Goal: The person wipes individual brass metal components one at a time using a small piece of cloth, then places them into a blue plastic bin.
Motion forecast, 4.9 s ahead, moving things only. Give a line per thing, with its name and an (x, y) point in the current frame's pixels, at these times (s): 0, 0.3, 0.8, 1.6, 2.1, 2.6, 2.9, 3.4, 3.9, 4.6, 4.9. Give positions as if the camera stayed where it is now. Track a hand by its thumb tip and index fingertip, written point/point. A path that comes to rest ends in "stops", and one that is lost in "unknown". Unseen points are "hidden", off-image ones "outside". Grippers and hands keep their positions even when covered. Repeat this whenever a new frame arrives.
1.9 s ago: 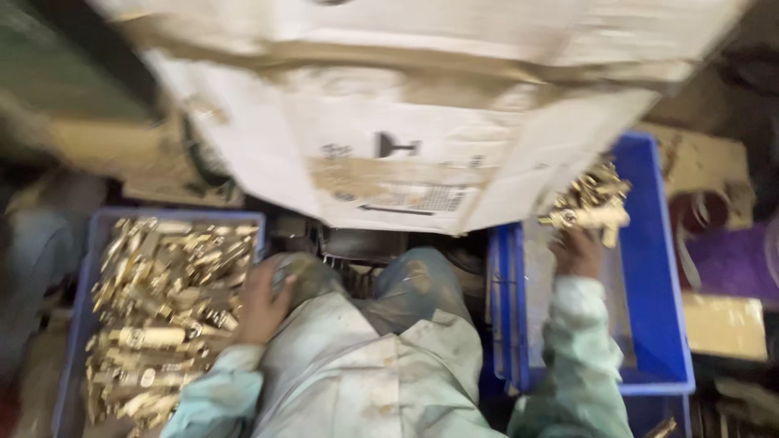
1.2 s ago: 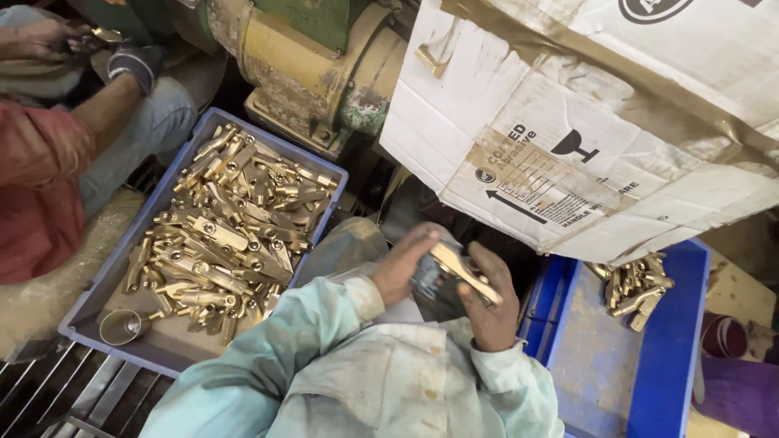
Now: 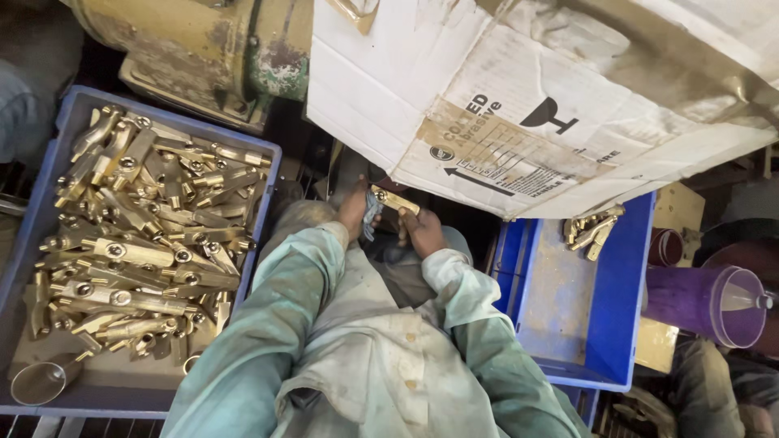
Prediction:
small blue-grey cloth: (370, 215) (363, 210) (353, 208) (356, 210) (371, 214) (376, 213) (389, 240) (390, 251) (377, 219) (362, 208) (353, 205)
brass lever handle: (396, 202) (388, 197) (376, 193) (377, 194) (393, 201) (401, 199) (426, 230) (440, 266) (405, 208) (381, 191) (371, 187)
left hand: (361, 175)/(378, 197) (359, 177)/(370, 189) (344, 177)/(356, 187) (346, 178)/(356, 189) (362, 181)/(374, 194) (364, 173)/(385, 193) (376, 208)/(392, 203) (410, 258)/(416, 232) (373, 177)/(387, 192) (354, 174)/(364, 187) (343, 172)/(354, 182)
right hand: (401, 210)/(401, 222) (392, 205)/(389, 220) (382, 199)/(380, 213) (382, 201)/(381, 211) (398, 205)/(394, 220) (404, 206)/(402, 222) (443, 251)/(437, 234) (478, 270)/(443, 272) (417, 227)/(414, 237) (390, 200)/(388, 212) (381, 196)/(380, 207)

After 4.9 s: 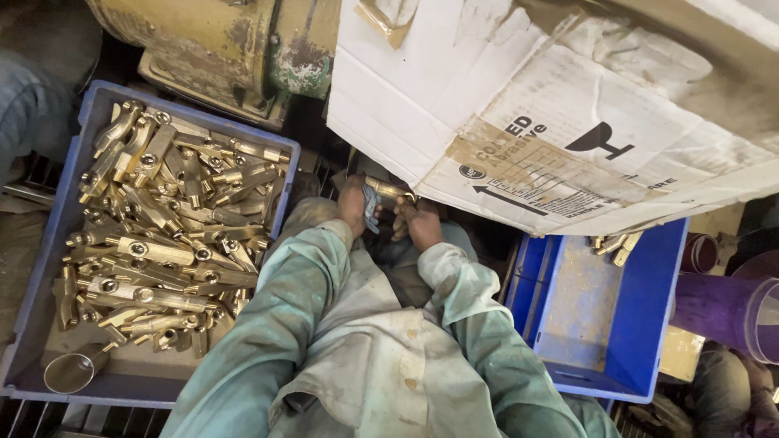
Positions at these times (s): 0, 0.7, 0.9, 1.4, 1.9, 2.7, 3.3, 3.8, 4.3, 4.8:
small blue-grey cloth: (370, 207) (367, 207) (372, 209) (390, 215) (393, 220) (401, 281) (304, 235) (265, 232) (229, 229) (311, 224)
brass lever handle: (389, 190) (384, 190) (390, 193) (410, 202) (420, 206) (454, 293) (331, 218) hidden hidden hidden
left hand: (361, 173)/(371, 183) (355, 176)/(366, 182) (362, 175)/(373, 186) (378, 179)/(393, 190) (384, 174)/(405, 192) (409, 288)/(412, 249) (283, 208)/(293, 205) (183, 235)/(185, 235) (234, 223)/(224, 206) (326, 226)/(319, 203)
right hand: (400, 199)/(398, 211) (396, 197)/(395, 207) (402, 204)/(399, 210) (417, 209)/(413, 223) (428, 214)/(426, 229) (492, 290)/(462, 290) (477, 257)/(454, 269) (568, 238)/(564, 233) (532, 206)/(552, 199) (579, 257)/(569, 250)

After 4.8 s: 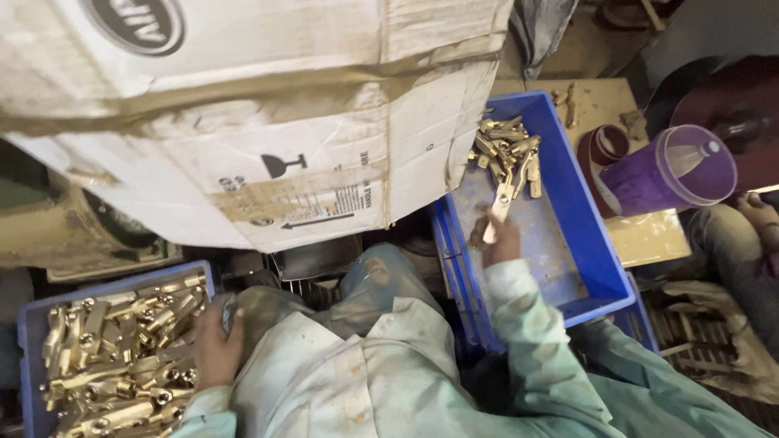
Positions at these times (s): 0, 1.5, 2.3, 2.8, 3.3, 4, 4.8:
small blue-grey cloth: (228, 316) (318, 262) (300, 264) (299, 266) (306, 263) (318, 261) (270, 321)
brass lever handle: (498, 212) (329, 240) (313, 242) (308, 243) (314, 242) (329, 241) (308, 296)
left hand: (241, 311)/(229, 294) (294, 235)/(311, 240) (279, 241)/(291, 245) (279, 243)/(292, 247) (284, 240)/(294, 243) (291, 234)/(314, 239) (248, 310)/(269, 280)
right hand: (491, 215)/(480, 213) (333, 247)/(340, 259) (324, 248)/(322, 251) (315, 247)/(317, 254) (319, 246)/(324, 254) (332, 245)/(338, 260) (340, 303)/(333, 277)

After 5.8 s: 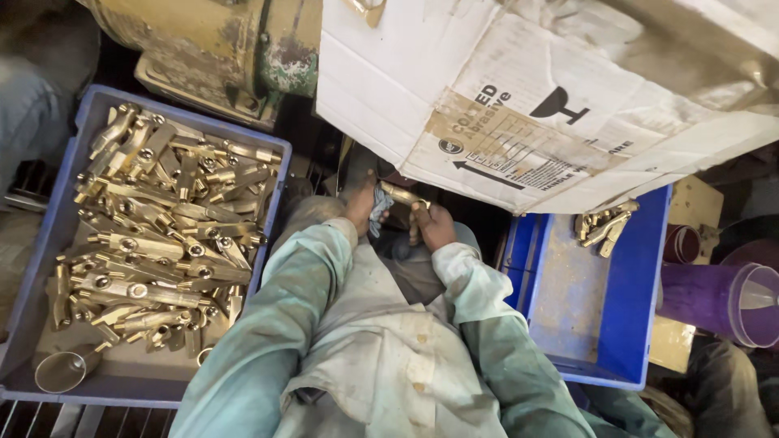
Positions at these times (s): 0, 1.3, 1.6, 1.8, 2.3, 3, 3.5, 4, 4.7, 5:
small blue-grey cloth: (380, 209) (358, 207) (361, 207) (367, 209) (381, 211) (399, 245) (378, 252) (354, 205) (383, 239) (340, 238)
brass lever handle: (403, 196) (375, 187) (378, 187) (386, 190) (401, 198) (440, 225) (420, 231) (377, 185) (422, 221) (375, 221)
left hand: (371, 171)/(385, 193) (344, 175)/(358, 183) (349, 174)/(360, 183) (357, 176)/(367, 185) (371, 178)/(384, 190) (383, 218)/(398, 207) (367, 221)/(380, 214) (350, 167)/(354, 175) (387, 233)/(386, 211) (335, 219)/(337, 205)
right hand: (415, 205)/(414, 219) (388, 193)/(387, 204) (391, 194)/(389, 203) (397, 198)/(394, 202) (411, 204)/(406, 217) (467, 242)/(462, 226) (444, 250)/(431, 242) (394, 192)/(387, 203) (452, 224)/(439, 211) (423, 246)/(412, 239)

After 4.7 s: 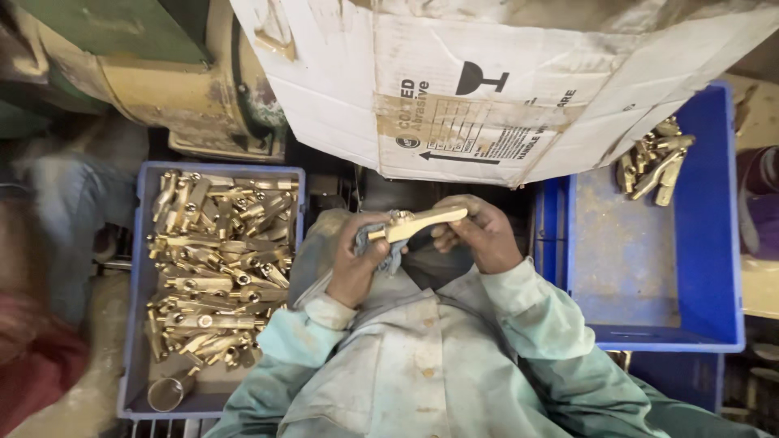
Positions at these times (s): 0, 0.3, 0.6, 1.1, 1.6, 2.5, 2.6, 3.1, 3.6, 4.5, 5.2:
small blue-grey cloth: (383, 247) (350, 252) (245, 264) (286, 231) (303, 239) (419, 250) (440, 250) (408, 236) (405, 218) (393, 217) (389, 215)
brass lever handle: (419, 223) (377, 230) hidden hidden hidden hidden hidden (219, 207) stops
brass lever handle: (654, 175) (654, 175) (654, 175) (655, 176) (655, 176) (625, 248) (588, 253) (435, 255) (417, 204) (393, 192) (385, 190)
left hand: (384, 240)/(384, 219) (340, 235)/(343, 222) (220, 245)/(216, 239) (301, 239)/(285, 215) (317, 236)/(309, 232) (417, 239)/(424, 227) (439, 229)/(452, 225) (402, 201)/(420, 205) (394, 181)/(411, 199) (381, 185)/(393, 195) (374, 187)/(387, 193)
right hand: (456, 219)/(444, 208) (439, 246)/(430, 240) (470, 241)/(459, 246) (576, 229)/(559, 227) (617, 186)/(628, 197) (586, 244)/(568, 223) (546, 249)/(530, 220) (460, 256)/(462, 259) (436, 210)/(439, 221) (420, 205)/(418, 208) (411, 199)/(414, 208)

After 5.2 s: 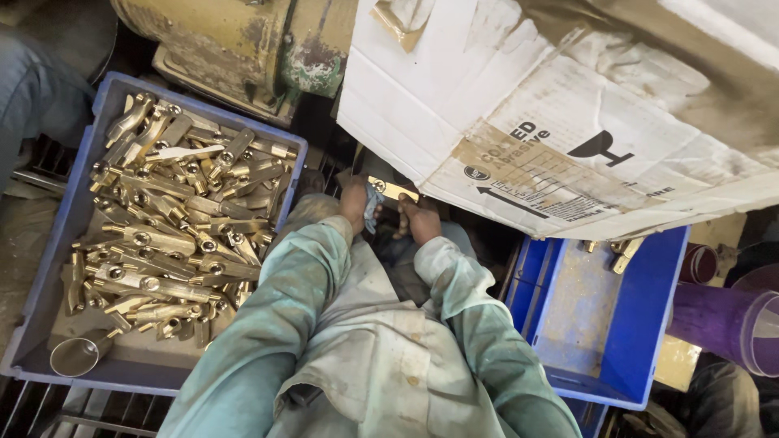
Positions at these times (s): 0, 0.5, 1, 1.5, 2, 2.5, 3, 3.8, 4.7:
small blue-grey cloth: (371, 207) (392, 212) (404, 207) (415, 251) (433, 288) (403, 232) (392, 212) (374, 207) (387, 212)
brass lever handle: (393, 191) (415, 199) (428, 195) (453, 233) (476, 292) (437, 224) (416, 198) (395, 191) (408, 198)
left hand: (363, 174)/(375, 184) (384, 176)/(394, 190) (393, 167)/(414, 190) (409, 209)/(420, 209) (445, 291)/(457, 258) (403, 190)/(415, 199) (384, 172)/(398, 193) (365, 174)/(376, 181) (378, 179)/(388, 188)
right hand: (402, 199)/(401, 208) (421, 210)/(419, 215) (434, 205)/(428, 219) (470, 256)/(470, 241) (505, 316)/(490, 293) (447, 246)/(443, 255) (426, 210)/(424, 222) (404, 199)/(403, 209) (416, 206)/(413, 214)

